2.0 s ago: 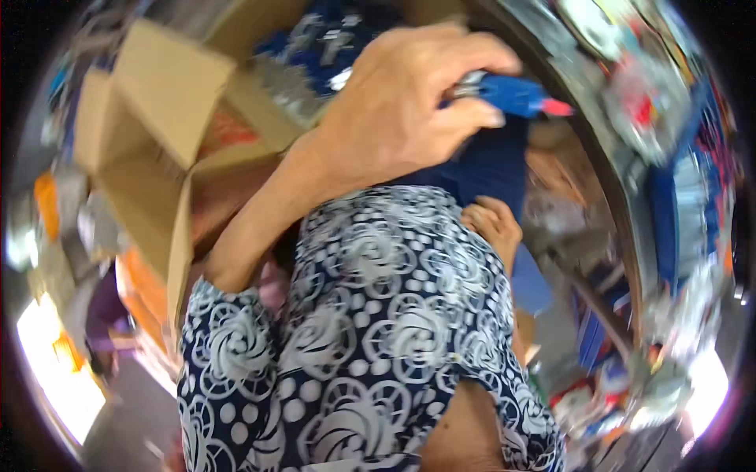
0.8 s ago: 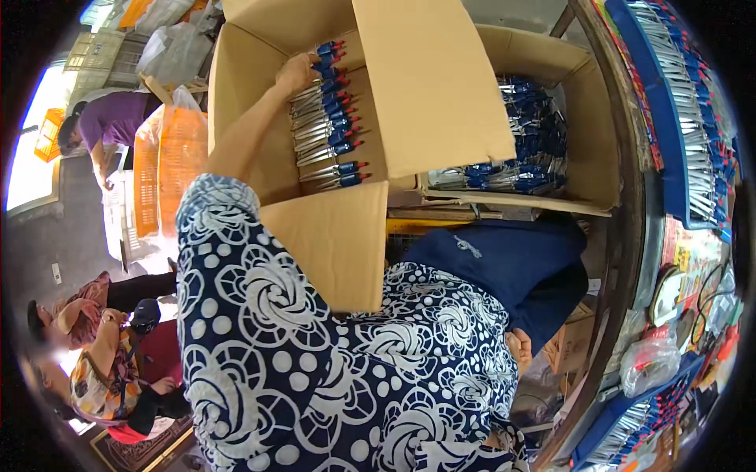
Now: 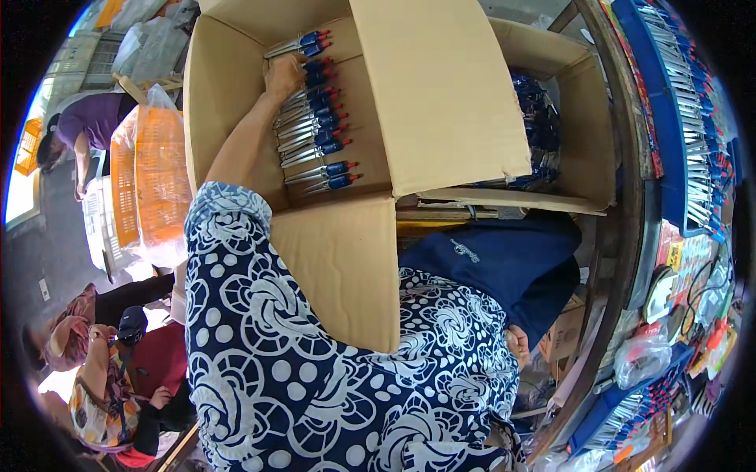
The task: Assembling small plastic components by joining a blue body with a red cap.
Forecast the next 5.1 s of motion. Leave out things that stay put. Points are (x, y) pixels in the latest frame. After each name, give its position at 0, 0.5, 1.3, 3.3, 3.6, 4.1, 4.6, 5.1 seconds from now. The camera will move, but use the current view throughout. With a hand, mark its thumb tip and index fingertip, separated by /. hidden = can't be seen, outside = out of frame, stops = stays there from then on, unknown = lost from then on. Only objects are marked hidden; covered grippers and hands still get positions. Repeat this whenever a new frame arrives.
blue and metal drawing compass: hidden hidden hidden (624, 140) (644, 255) (655, 258) (663, 261) (671, 263)
left hand: (303, 68)/(306, 57) outside (543, 108)/(537, 97) (630, 154)/(635, 134) (636, 260)/(651, 255) (653, 286)/(658, 294) (654, 271)/(658, 280) (653, 275)/(660, 283)

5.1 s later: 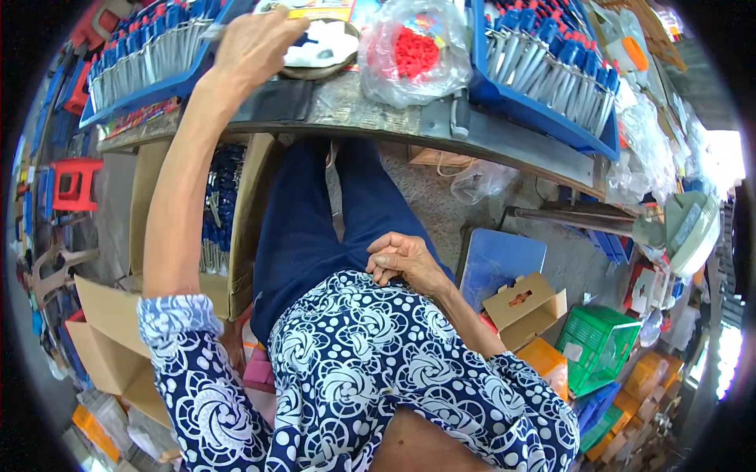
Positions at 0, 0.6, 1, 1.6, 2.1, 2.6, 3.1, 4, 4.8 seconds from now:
blue and metal drawing compass: (254, 22) (280, 126) (286, 138) (300, 149) (320, 164) (320, 169) (312, 154) (313, 169) (316, 168)
small red plastic cap: hidden hidden hidden (405, 66) (360, 132) (361, 140) (341, 162) (325, 173) (327, 172)
left hand: (280, 42)/(296, 23) (292, 139)/(279, 114) (299, 153)/(286, 128) (316, 164)/(307, 141) (330, 179)/(321, 156) (331, 182)/(322, 159) (323, 168)/(316, 148) (316, 172)/(315, 149) (317, 175)/(321, 150)
right hand: (381, 254)/(374, 249) (421, 67)/(420, 59) (420, 62)/(424, 57) (416, 63)/(411, 61) (374, 128)/(361, 119) (376, 135)/(362, 130) (352, 162)/(349, 148) (330, 176)/(337, 137) (331, 180)/(335, 153)

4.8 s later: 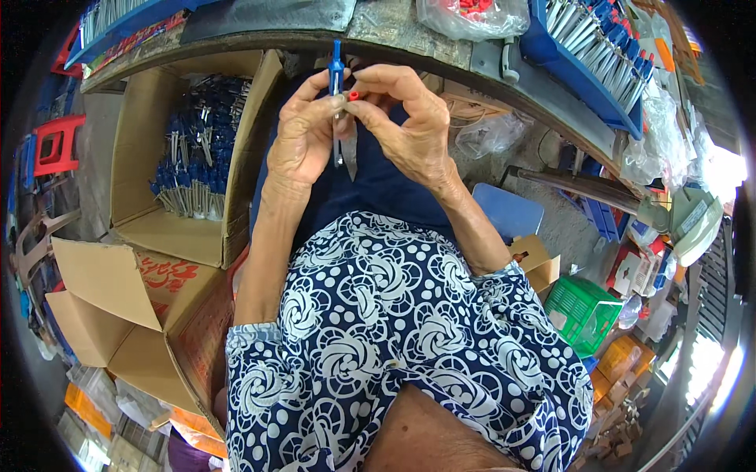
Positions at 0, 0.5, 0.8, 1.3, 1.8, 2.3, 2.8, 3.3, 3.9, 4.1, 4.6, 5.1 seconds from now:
blue and metal drawing compass: (337, 92) (356, 104) (362, 105) (364, 108) (366, 112) (369, 112) (369, 119) (349, 146) (349, 159) (352, 163) (349, 163) (354, 175)
small red plastic cap: (353, 96) (408, 81) (411, 83) (411, 88) (410, 96) (409, 100) (401, 110) (393, 136) (389, 153) (390, 156) (382, 156) (386, 168)
left hand: (338, 99)/(343, 74) (362, 122)/(359, 93) (366, 123)/(364, 95) (366, 126)/(366, 98) (357, 129)/(368, 95) (355, 129)/(371, 96) (355, 132)/(372, 103) (342, 158)/(354, 132) (342, 166)/(356, 144) (343, 169)/(358, 150) (347, 174)/(353, 154) (350, 180)/(358, 163)
right hand: (356, 105)/(366, 74) (424, 81)/(407, 74) (427, 83)/(413, 77) (421, 90)/(411, 82) (421, 94)/(408, 85) (417, 99)/(404, 91) (408, 107)/(397, 99) (407, 129)/(390, 126) (399, 147)/(390, 146) (398, 150)/(388, 149) (393, 154)/(382, 150) (387, 171)/(382, 165)

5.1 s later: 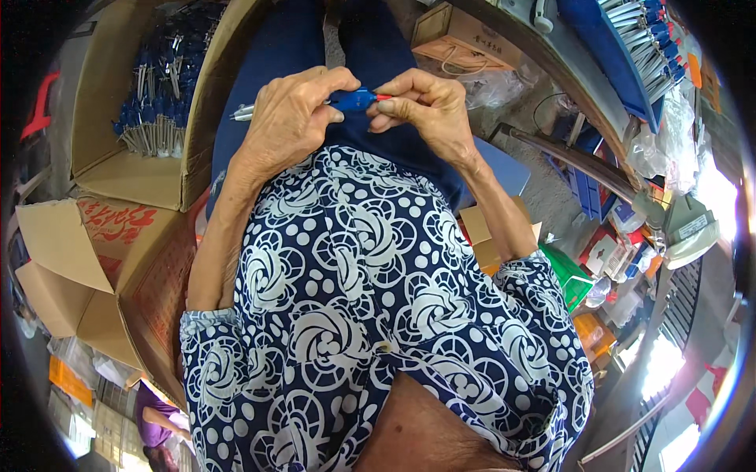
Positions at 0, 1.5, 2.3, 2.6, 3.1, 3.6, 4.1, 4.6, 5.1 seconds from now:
blue and metal drawing compass: (343, 103) (56, 297) (108, 247) (108, 248) hidden hidden hidden hidden hidden
small red plastic cap: (383, 98) (46, 284) (104, 229) (103, 230) hidden hidden hidden hidden hidden
left hand: (336, 108)/(349, 88) (65, 295)/(60, 296) (113, 248)/(104, 246) (113, 248)/(104, 246) (39, 279)/(34, 281) unknown
right hand: (383, 102)/(377, 94) (364, 91)/(363, 81) (354, 95)/(357, 89) (345, 95)/(350, 87) (126, 294)/(128, 278) outside unknown

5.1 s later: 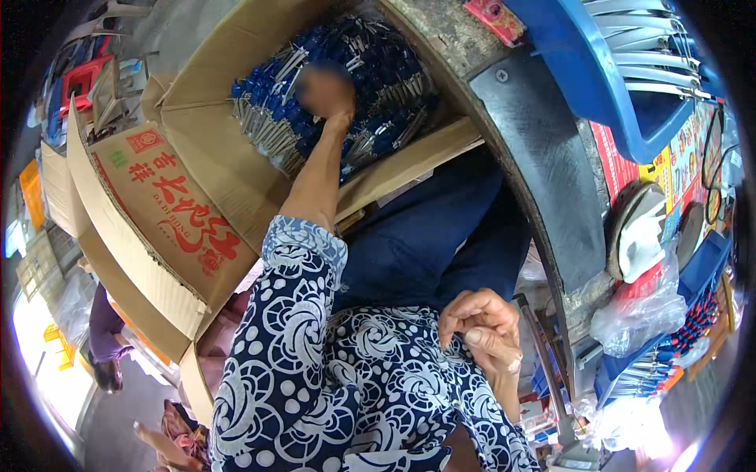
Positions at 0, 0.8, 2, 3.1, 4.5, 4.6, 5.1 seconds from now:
blue and metal drawing compass: hidden hidden (666, 111) (671, 173) (571, 303) (567, 304) (558, 305)
small red plastic cap: hidden hidden hidden hidden (618, 299) (608, 302) (587, 300)
left hand: (341, 79)/(329, 77) (309, 74)/(294, 77) (641, 158)/(646, 163) (656, 172)/(683, 175) (564, 315)/(576, 297) (560, 315)/(572, 302) (553, 315)/(562, 304)
right hand: (470, 335)/(455, 310) (466, 320)/(460, 296) (472, 263)/(473, 248) (566, 300)/(568, 291) (622, 309)/(626, 296) (611, 313)/(616, 299) (591, 309)/(595, 294)

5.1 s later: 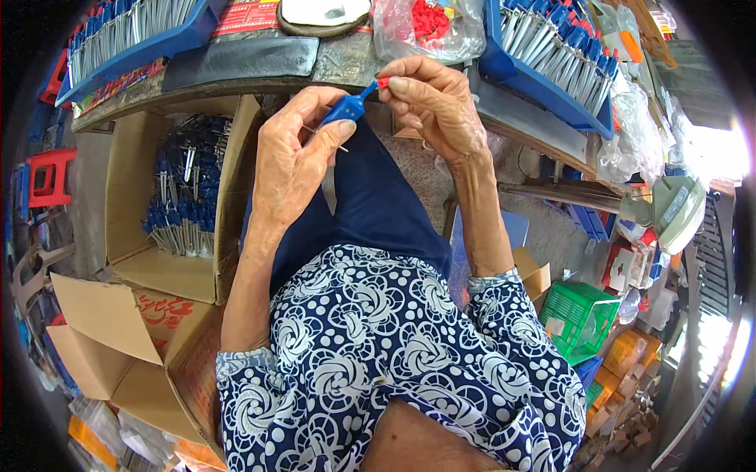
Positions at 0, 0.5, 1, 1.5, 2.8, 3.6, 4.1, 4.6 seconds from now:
blue and metal drawing compass: (340, 114) (340, 118) (341, 127) (341, 133) (338, 206) (330, 210) (338, 218) (318, 199)
small red plastic cap: (384, 83) (382, 88) (379, 101) (371, 111) (367, 198) (356, 203) (361, 212) (343, 187)
left hand: (351, 124)/(351, 110) (353, 129)/(352, 114) (345, 140)/(343, 120) (340, 144)/(341, 120) (336, 215)/(340, 196) (332, 219)/(334, 206) (338, 221)/(341, 209) (321, 207)/(323, 191)
right hand: (398, 81)/(385, 72) (399, 83)/(385, 77) (392, 98)/(378, 91) (382, 107)/(372, 104) (375, 191)/(366, 193) (363, 205)/(356, 197) (361, 213)/(357, 210) (355, 199)/(351, 188)

